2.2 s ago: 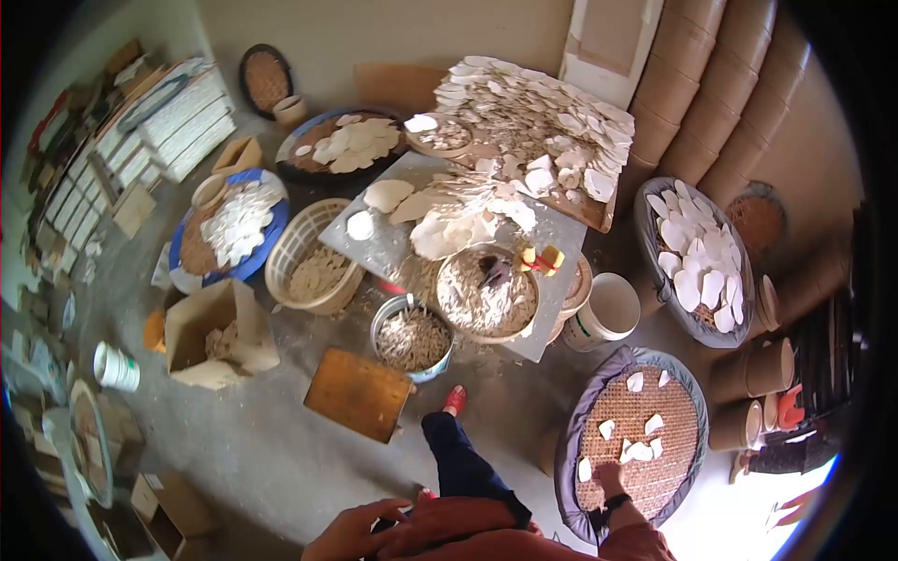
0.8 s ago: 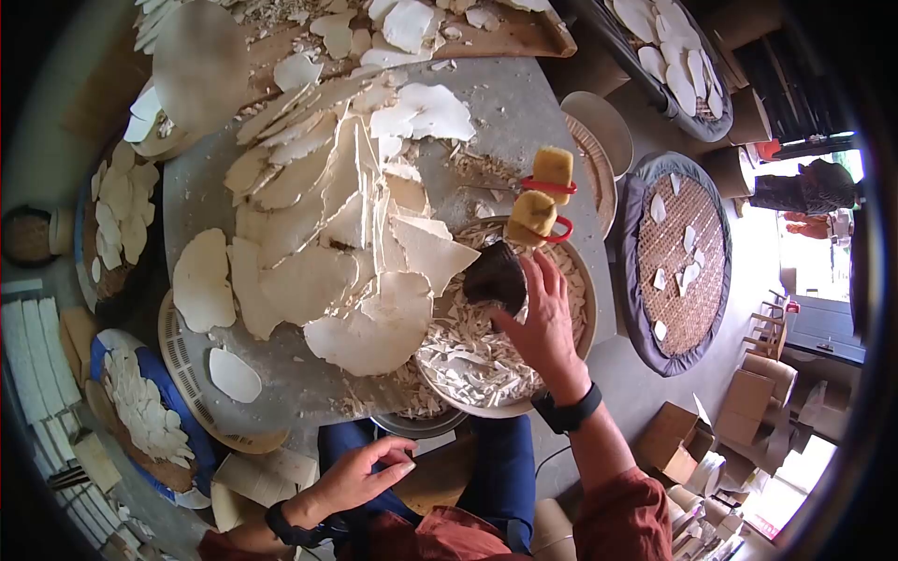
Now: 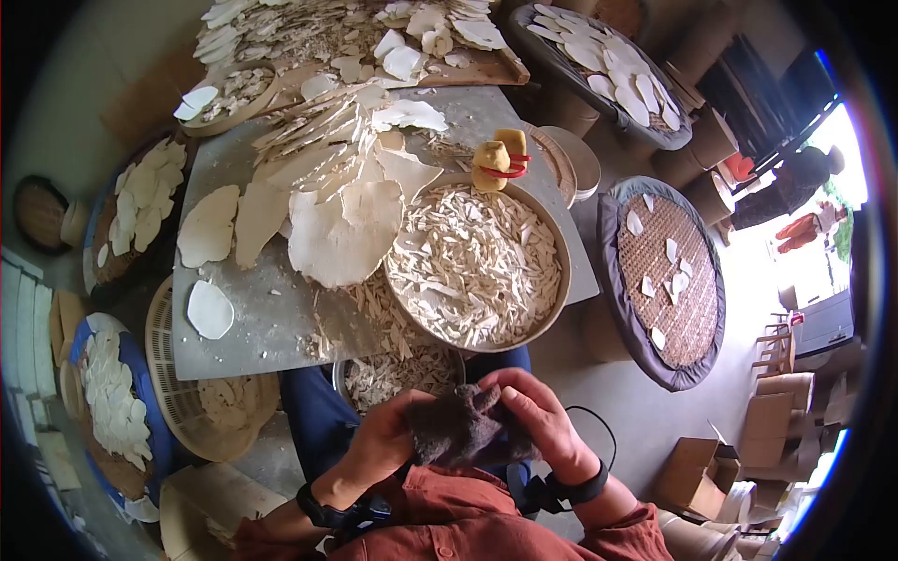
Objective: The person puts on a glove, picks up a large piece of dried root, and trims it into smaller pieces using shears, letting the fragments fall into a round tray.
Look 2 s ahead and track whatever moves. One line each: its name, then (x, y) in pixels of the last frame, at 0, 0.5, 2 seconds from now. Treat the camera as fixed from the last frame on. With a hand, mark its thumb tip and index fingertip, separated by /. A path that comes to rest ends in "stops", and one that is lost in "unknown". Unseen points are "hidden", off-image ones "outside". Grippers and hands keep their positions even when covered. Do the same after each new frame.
dark knit glove: (466, 426) (454, 451) (465, 451)
left hand: (436, 425)/(441, 399) (449, 465)/(447, 448) (399, 449)/(396, 431)
right hand: (506, 389)/(489, 384) (471, 486)/(463, 470) (494, 458)/(471, 435)

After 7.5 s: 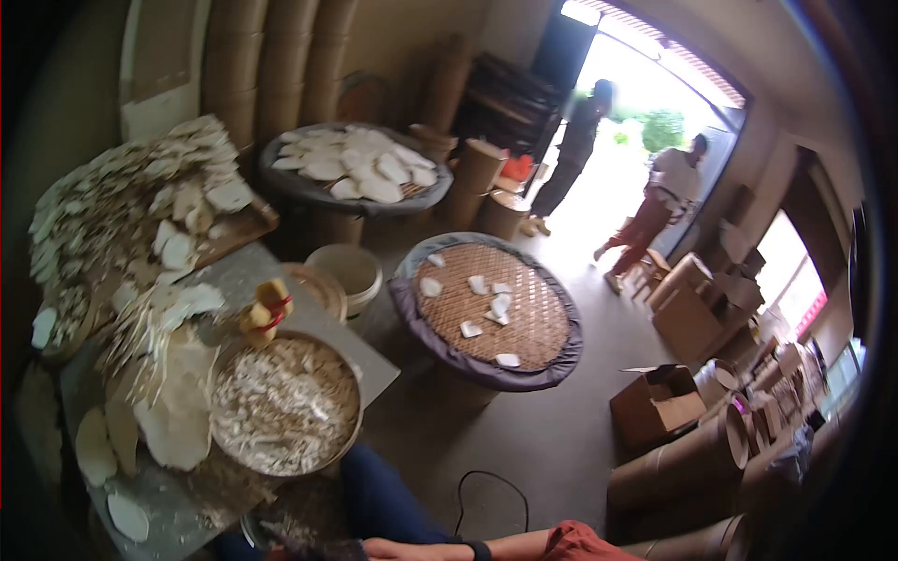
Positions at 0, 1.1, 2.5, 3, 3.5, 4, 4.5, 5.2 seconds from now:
dark knit glove: (334, 553) (338, 547) outside (360, 531) (388, 498) (342, 503) (317, 481) (354, 495)

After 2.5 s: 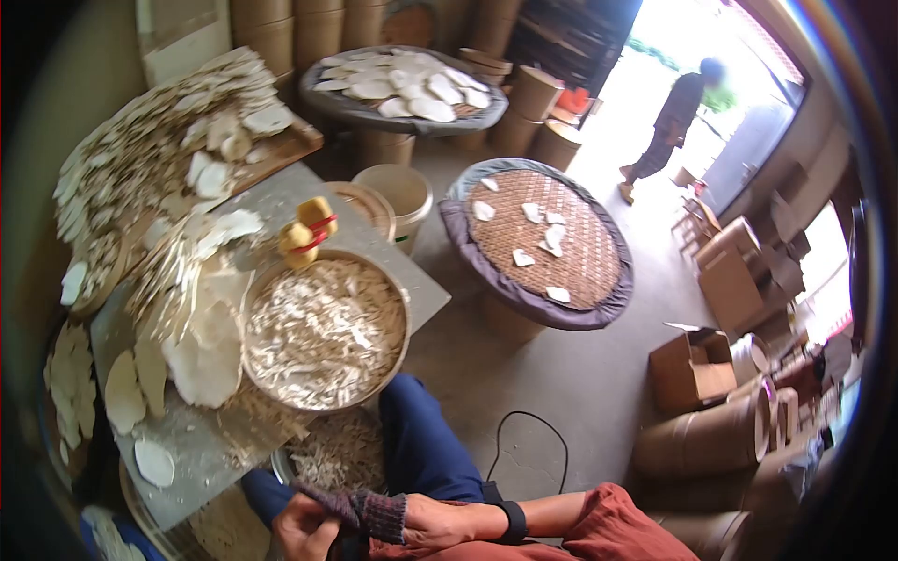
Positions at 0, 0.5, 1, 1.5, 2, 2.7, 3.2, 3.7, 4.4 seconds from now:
dark knit glove: (361, 512) (395, 479) (430, 442) (378, 446) (353, 423) (393, 441) (356, 451) (350, 442) (338, 214)

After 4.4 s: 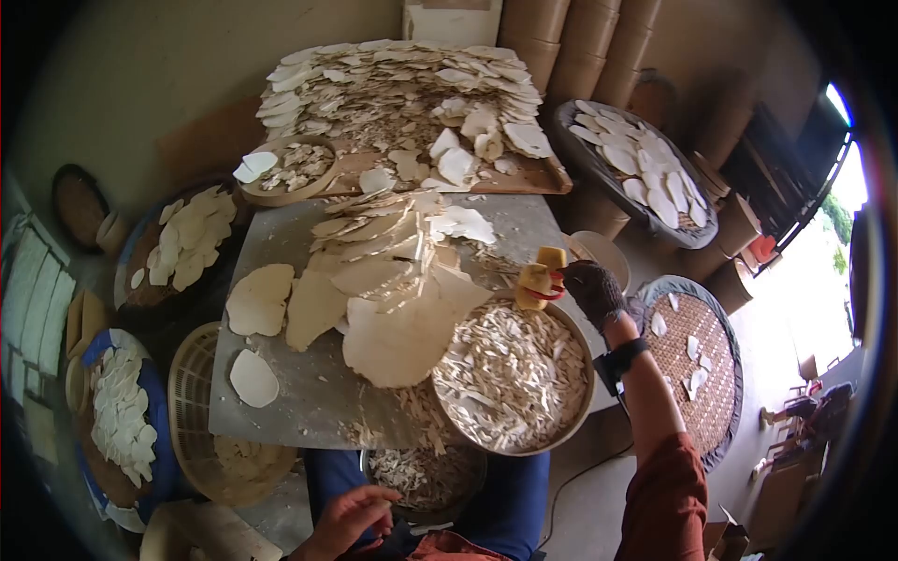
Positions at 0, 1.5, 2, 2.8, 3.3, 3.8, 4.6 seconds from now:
dark knit glove: (593, 289) (554, 541) (568, 548) (509, 515) (523, 528) (523, 521) (532, 515)
red shears with yellow padded handles: (540, 282) (500, 524) (525, 497) (489, 518) (487, 503) (489, 488) (508, 484)
large white dried root slice: (314, 304) (314, 304) (314, 304) (314, 304) (289, 365) (425, 441) (454, 421)
left hand: (384, 504)/(396, 498) (500, 550)/(506, 514) (499, 524)/(511, 489) (313, 335)/(324, 342) (283, 407)/(288, 401) (398, 461)/(390, 441) (455, 418)/(436, 370)
right hand: (567, 281)/(566, 276) (507, 560)/(509, 522) (514, 515)/(509, 498) (480, 507)/(477, 489) (482, 504)/(470, 496) (504, 482)/(488, 474) (494, 505)/(483, 491)

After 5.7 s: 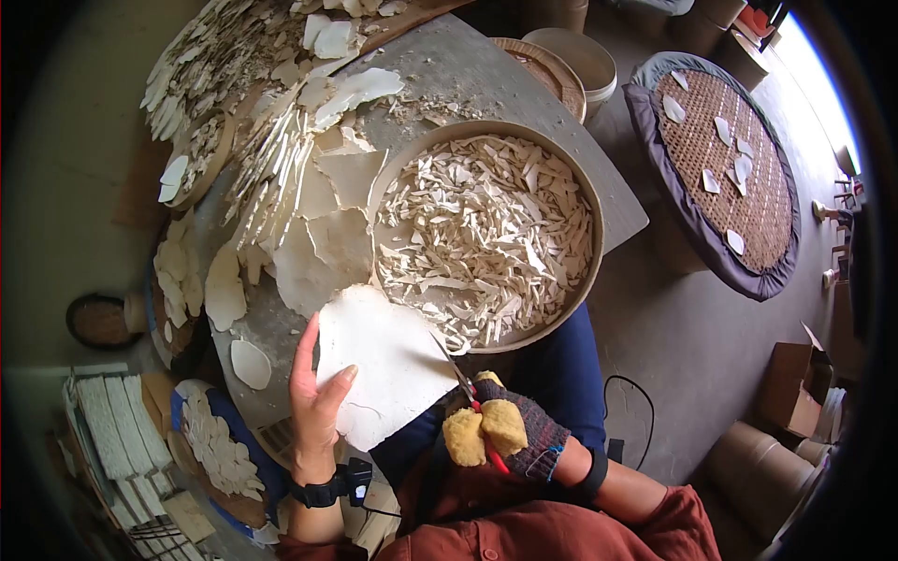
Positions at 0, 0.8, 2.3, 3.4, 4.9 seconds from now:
dark knit glove: (530, 438) (504, 437) (509, 444) (506, 439) (522, 421)
red shears with yellow padded handles: (476, 410) (437, 426) (455, 407) (453, 406) (469, 387)
large white dried root slice: (382, 365) (365, 368) (344, 364) (346, 352) (384, 368)
left hand: (351, 370)/(318, 317) (286, 379)/(335, 342) (356, 403)/(317, 381) (339, 401)/(288, 368) (372, 405)/(330, 352)
right hand: (465, 438)/(456, 415) (439, 454)/(440, 415) (438, 444)/(427, 415) (458, 409)/(436, 400) (456, 407)/(442, 401)

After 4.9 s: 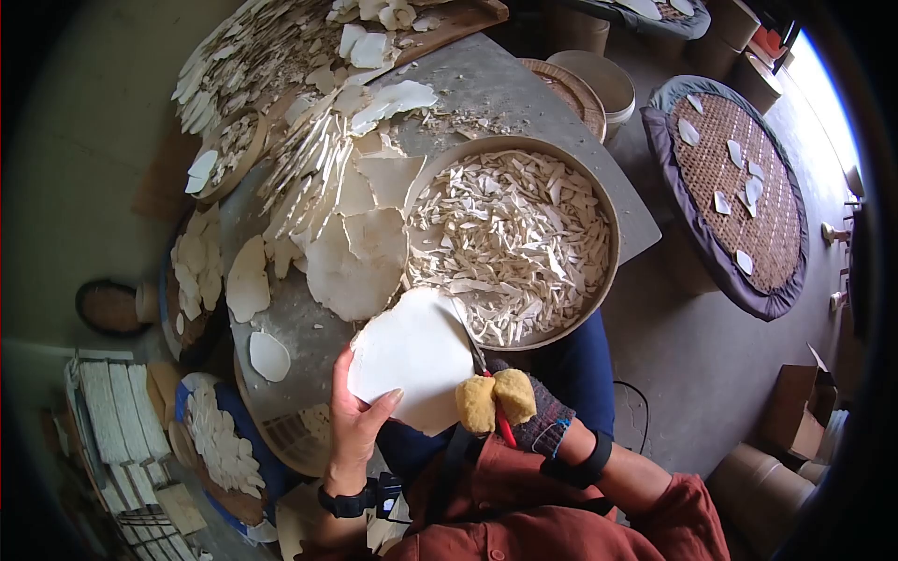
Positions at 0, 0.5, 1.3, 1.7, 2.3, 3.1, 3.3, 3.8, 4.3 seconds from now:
dark knit glove: (539, 418) (544, 428) (550, 430) (545, 426) (542, 432) (538, 429) (538, 433) (548, 433) (564, 440)
red shears with yellow padded handles: (490, 383) (494, 395) (497, 392) (494, 396) (488, 404) (482, 400) (483, 407) (492, 408) (510, 414)
large white dried root slice: (413, 358) (412, 376) (410, 383) (391, 353) (387, 346) (401, 372) (398, 376) (408, 384) (422, 395)
left hand: (399, 393)/(360, 341) (392, 403)/(367, 341) (382, 398)/(353, 332) (362, 388)/(326, 364) (370, 376)/(334, 340) (378, 397)/(351, 349) (374, 393)/(354, 344) (381, 399)/(364, 343) (395, 411)/(380, 349)
right hand: (477, 402)/(463, 396) (486, 412)/(471, 405) (486, 411)/(472, 399) (481, 430)/(474, 405) (482, 435)/(471, 419) (479, 418)/(461, 417) (475, 438)/(467, 425) (483, 437)/(470, 426) (513, 413)/(485, 441)

